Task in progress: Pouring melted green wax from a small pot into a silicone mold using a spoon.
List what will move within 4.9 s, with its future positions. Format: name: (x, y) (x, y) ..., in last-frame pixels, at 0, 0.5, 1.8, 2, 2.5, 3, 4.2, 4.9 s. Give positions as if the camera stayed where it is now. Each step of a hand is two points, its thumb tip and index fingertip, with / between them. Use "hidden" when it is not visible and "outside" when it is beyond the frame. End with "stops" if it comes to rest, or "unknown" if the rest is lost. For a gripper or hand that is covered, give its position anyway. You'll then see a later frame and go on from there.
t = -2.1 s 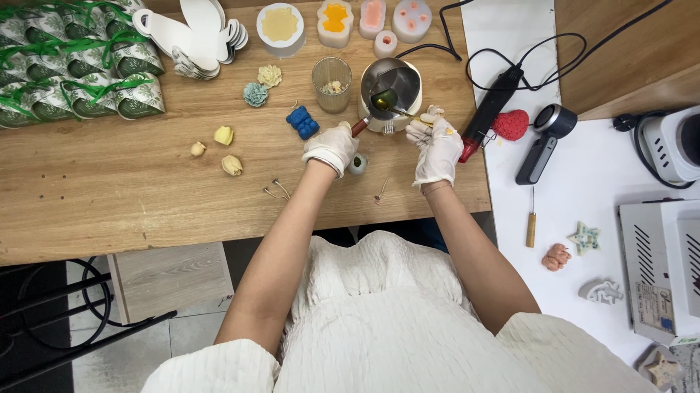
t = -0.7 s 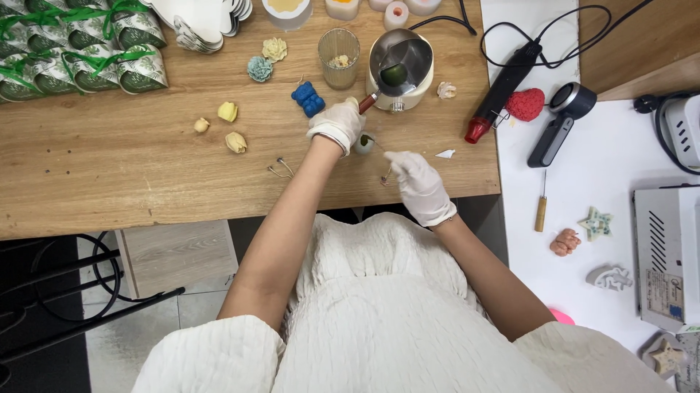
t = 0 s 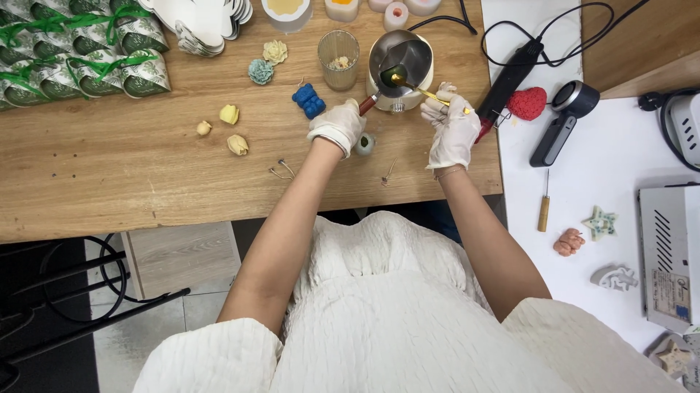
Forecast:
gold spoon: (430, 95) (426, 94) (385, 146) (377, 154) (439, 97) (426, 92) (406, 145) (377, 150)
right hand: (449, 92)/(442, 92) (450, 95)/(441, 96) (402, 152)/(397, 149) (389, 172)/(379, 158) (469, 101)/(453, 99) (453, 93)/(439, 91) (434, 141)/(418, 142) (391, 170)/(382, 159)

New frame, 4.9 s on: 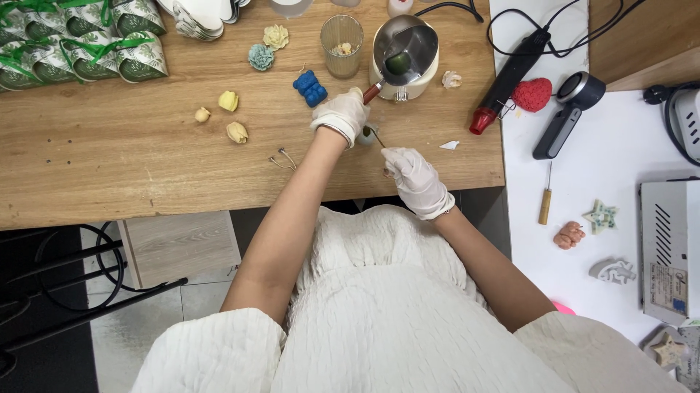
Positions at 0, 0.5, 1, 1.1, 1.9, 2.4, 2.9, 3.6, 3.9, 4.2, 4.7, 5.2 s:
gold spoon: (381, 142) (436, 78) (427, 83) (427, 84) (430, 107) (398, 136) (381, 143) (424, 82) (425, 81) (426, 82) (424, 84) (430, 95)
right hand: (394, 162)/(386, 151) (468, 80)/(451, 79) (459, 85)/(441, 83) (458, 86)/(441, 83) (466, 109)/(447, 106) (423, 133)/(410, 135) (392, 164)/(385, 153) (455, 84)/(438, 82) (457, 84)/(440, 82) (457, 84)/(440, 82) (456, 88)/(439, 85) (461, 98)/(444, 95)

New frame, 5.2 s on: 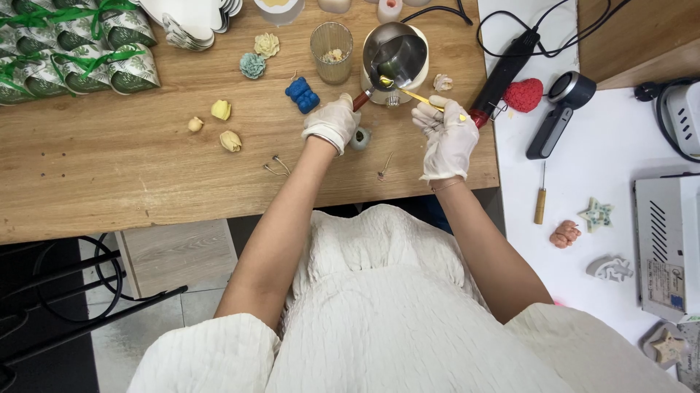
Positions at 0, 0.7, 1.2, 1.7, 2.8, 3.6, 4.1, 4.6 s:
gold spoon: (421, 99) (390, 141) (379, 146) (425, 86) (418, 88) (416, 93) (408, 132) (385, 144)
right hand: (452, 102)/(436, 98) (414, 138)/(401, 141) (396, 164)/(389, 154) (452, 89)/(437, 87) (448, 93)/(432, 89) (447, 98)/(431, 94) (441, 133)/(424, 132) (404, 149)/(395, 147)

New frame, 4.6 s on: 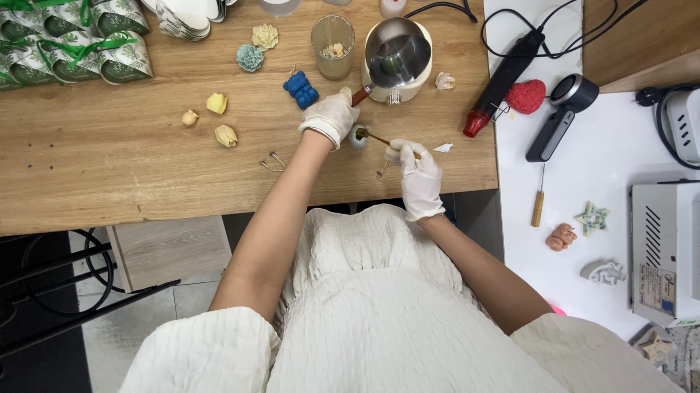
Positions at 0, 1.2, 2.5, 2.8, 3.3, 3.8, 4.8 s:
gold spoon: (386, 142) (414, 86) (414, 94) (411, 125) (387, 143) (373, 149) (414, 88)
right hand: (405, 147)/(396, 144) (440, 91)/(426, 86) (445, 101)/(428, 96) (443, 128)/(426, 126) (409, 144)/(397, 143) (391, 174)/(379, 157) (437, 95)/(424, 89)

